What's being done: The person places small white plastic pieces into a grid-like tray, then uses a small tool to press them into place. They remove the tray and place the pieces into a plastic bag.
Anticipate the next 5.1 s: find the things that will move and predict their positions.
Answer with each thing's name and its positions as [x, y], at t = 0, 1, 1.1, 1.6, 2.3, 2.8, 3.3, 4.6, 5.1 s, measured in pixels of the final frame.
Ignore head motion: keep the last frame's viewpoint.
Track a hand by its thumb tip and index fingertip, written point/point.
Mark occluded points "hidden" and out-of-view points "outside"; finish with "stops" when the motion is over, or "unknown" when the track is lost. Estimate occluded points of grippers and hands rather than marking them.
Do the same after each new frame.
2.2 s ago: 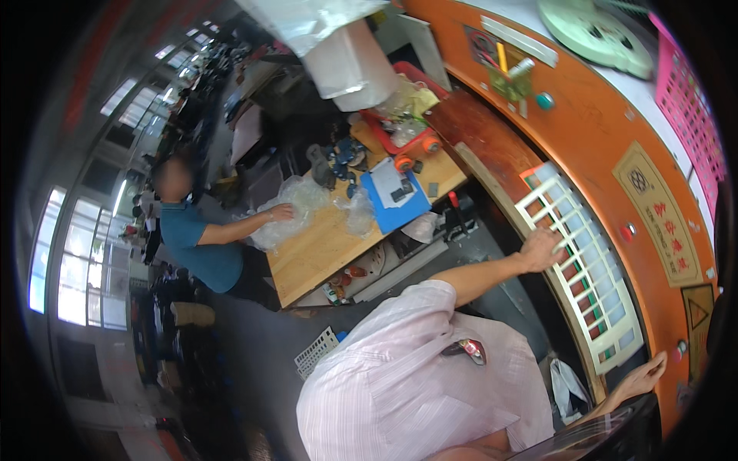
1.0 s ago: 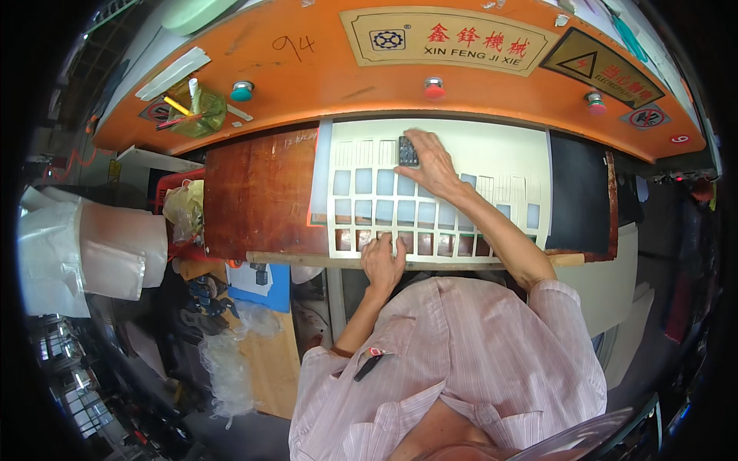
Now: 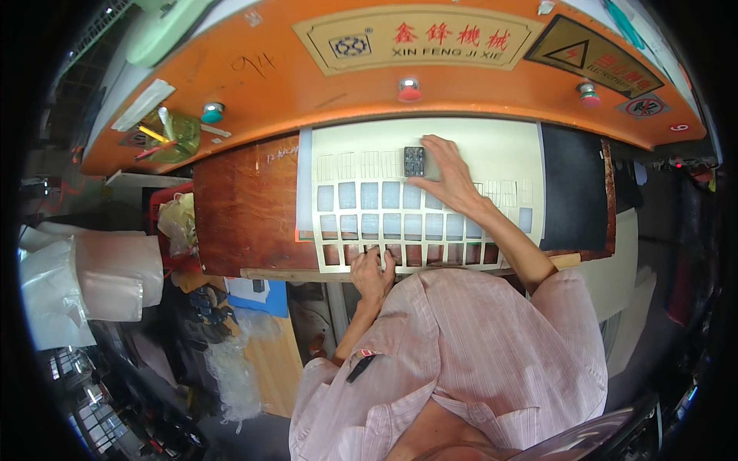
cream sheet with grid cutouts: [424, 190] [443, 215] [444, 213] [429, 191] [415, 191] [416, 186] [433, 190] [441, 215] [436, 198]
small dark cutting die: [414, 161] hidden hidden [416, 159] [443, 147] [432, 162] [443, 160] stops
reddish wooden sliding board with cutting mat: [398, 198] [432, 222] [430, 220] [412, 209] [400, 191] [400, 191] [412, 200] [430, 222] [415, 208]
left hand: [386, 252]/[381, 252] [386, 227]/[377, 231] [386, 225]/[376, 228] [385, 236]/[377, 239] [385, 266]/[380, 267] [385, 259]/[379, 258] [382, 237]/[377, 237] [385, 227]/[375, 227] [385, 234]/[378, 235]
right hand: [420, 173]/[428, 142] [478, 257]/[481, 252] [459, 254]/[463, 248] [456, 204]/[465, 191] [433, 166]/[441, 137] [425, 180]/[429, 147] [560, 166]/[561, 164] [438, 276]/[442, 270] [446, 251]/[448, 246]

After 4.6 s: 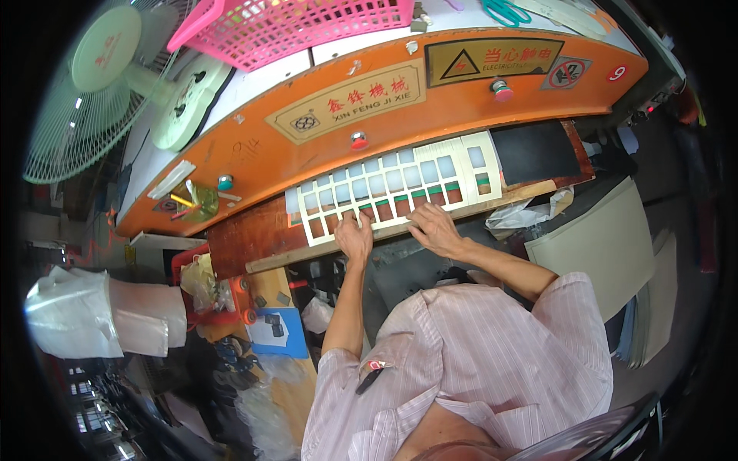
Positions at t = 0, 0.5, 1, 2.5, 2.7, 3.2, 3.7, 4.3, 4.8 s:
cream sheet with grid cutouts: [395, 181] [389, 174] [381, 185] [366, 143] [357, 134] [347, 129] [344, 123] [345, 118] [350, 112]
small dark cutting die: [380, 144] [380, 144] [376, 159] [453, 109] [453, 109] [453, 109] hidden hidden hidden
bunch of small white cut pieces: hidden hidden hidden [345, 146] [345, 146] [341, 189] [348, 184] [348, 184] [350, 178]
reddish wooden sliding board with cutting mat: [394, 196] [381, 193] stops
left hand: [362, 213]/[357, 219] [367, 223]/[363, 229] [374, 249]/[371, 254] [339, 188]/[326, 173] [311, 198]/[303, 191] [358, 186]/[345, 180] [389, 165]/[367, 160] [373, 173]/[368, 166] [388, 181]/[374, 168]
right hand: [413, 225]/[412, 217] [409, 202]/[410, 199] [377, 177]/[372, 154] [387, 172]/[385, 174] [383, 137]/[385, 148] [380, 111]/[381, 122] [371, 98]/[376, 109] [369, 88]/[372, 94] [368, 85]/[372, 93]

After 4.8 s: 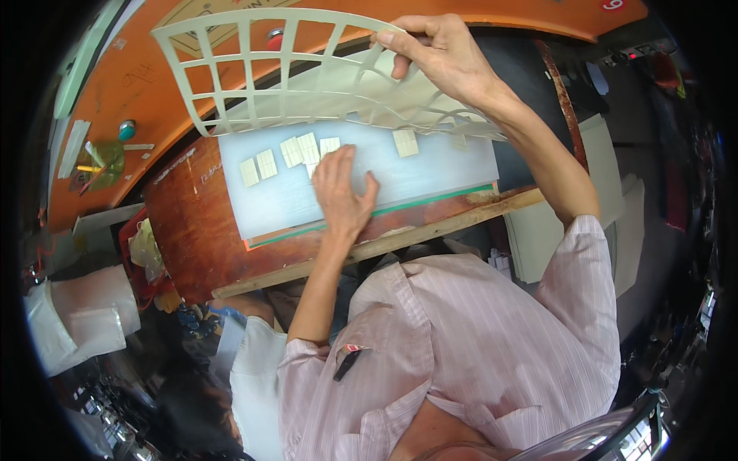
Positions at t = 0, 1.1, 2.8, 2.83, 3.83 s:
cream sheet with grid cutouts: [329, 83] [335, 92] [371, 102] [373, 102] [370, 95]
left hand: [368, 169]/[349, 146] [453, 148]/[441, 151] [430, 160]/[427, 153] [427, 159]/[424, 150] [449, 158]/[448, 148]
right hand: [377, 39]/[376, 45] [416, 41]/[410, 47] [386, 40]/[387, 58] [386, 40]/[387, 58] [385, 25]/[384, 45]

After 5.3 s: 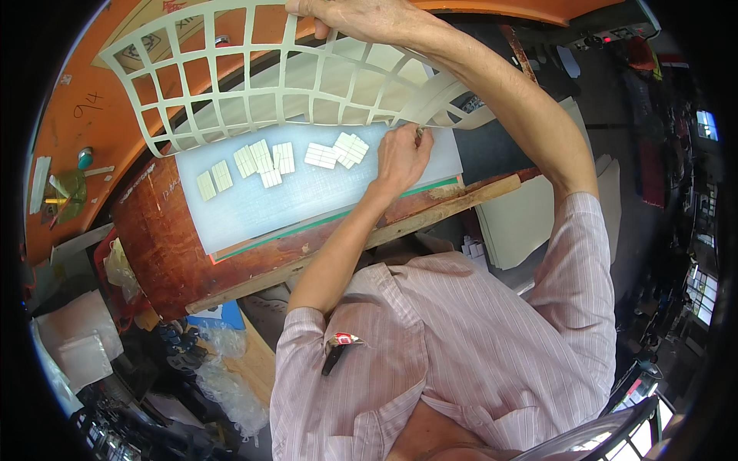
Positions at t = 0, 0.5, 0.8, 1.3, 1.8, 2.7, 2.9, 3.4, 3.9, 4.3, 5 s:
cream sheet with grid cutouts: [300, 78] [302, 80] [286, 78] [304, 72] [293, 75] [271, 105] [278, 141] [286, 176] [275, 181] stops
bunch of small white cut pieces: [277, 159] [282, 157] [269, 163] [254, 167] [248, 165] [188, 209] [184, 223] [184, 230] stops
left hand: [427, 133]/[420, 136] [369, 150]/[360, 131] [367, 154]/[371, 135] [348, 152]/[346, 136] [336, 148]/[324, 130] [200, 203]/[192, 195] [190, 226]/[181, 221] [289, 324]/[289, 322] [241, 348]/[244, 348] [234, 350]/[234, 346] [249, 351]/[245, 348]
right hand: outside/[305, 18] outside/[301, 11] outside/[300, 12] outside/[316, 5] outside/[321, 6] [330, 103]/[335, 108] [335, 188]/[337, 188] [321, 266]/[316, 265] [271, 318]/[269, 313] [248, 343]/[245, 335] [236, 359]/[234, 351]

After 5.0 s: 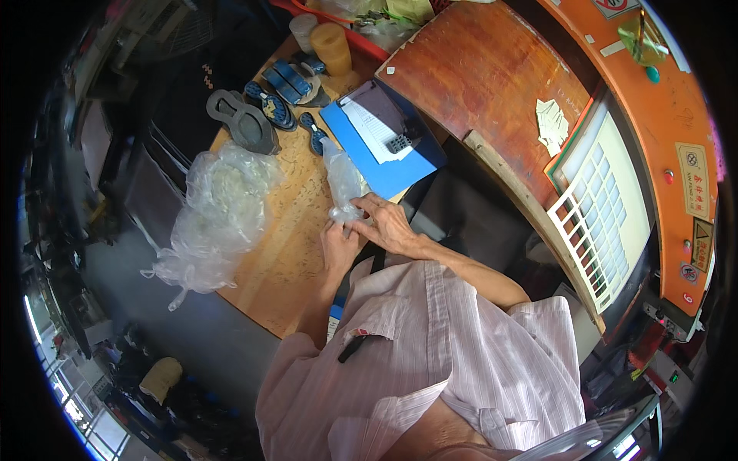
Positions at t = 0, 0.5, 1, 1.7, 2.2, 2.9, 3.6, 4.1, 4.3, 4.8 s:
left hand: [353, 222]/[348, 213] [359, 214]/[358, 201] [360, 213]/[359, 202] [340, 195]/[344, 190] [358, 206]/[356, 199] [362, 212]/[362, 202] [365, 204]/[364, 197] stops
right hand: [356, 215]/[357, 206] [370, 202]/[370, 209] [383, 200]/[382, 198] [368, 207]/[366, 197] [372, 207]/[371, 196] [370, 208]/[373, 202] [376, 201]/[376, 199] [376, 199]/[374, 200] [376, 196]/[376, 198] [373, 194]/[376, 192]

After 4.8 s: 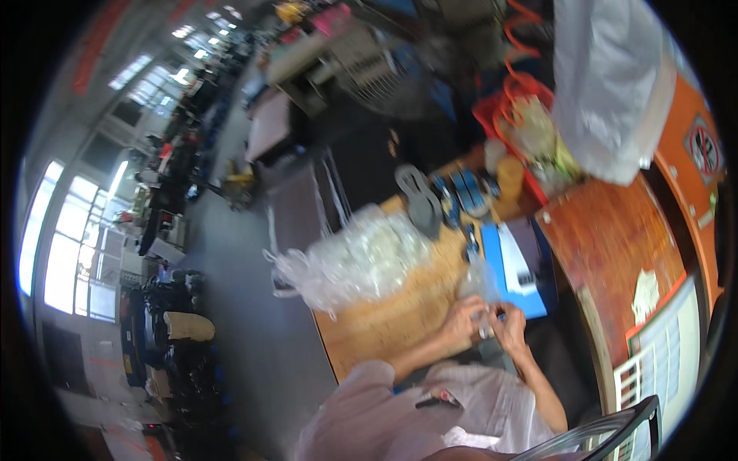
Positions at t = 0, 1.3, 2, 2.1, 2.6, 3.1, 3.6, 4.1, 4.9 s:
small clear plastic bag: [480, 288] [482, 286] [479, 297] [479, 296] [476, 295] [485, 292] [483, 304] [478, 305] [490, 299]
left hand: [485, 316]/[486, 309] [490, 308]/[488, 307] [482, 342]/[477, 337] [479, 341]/[475, 336] [450, 317]/[452, 293] [475, 303]/[482, 292] [471, 305]/[471, 299] [462, 310]/[461, 295] [480, 304]/[483, 295]
right hand: [492, 310]/[494, 309] [504, 297]/[505, 299] [506, 289]/[503, 288] [505, 288]/[502, 290] [512, 311]/[512, 297] [487, 314]/[488, 312] [499, 312]/[501, 308] [486, 309]/[481, 316] [497, 307]/[492, 310]

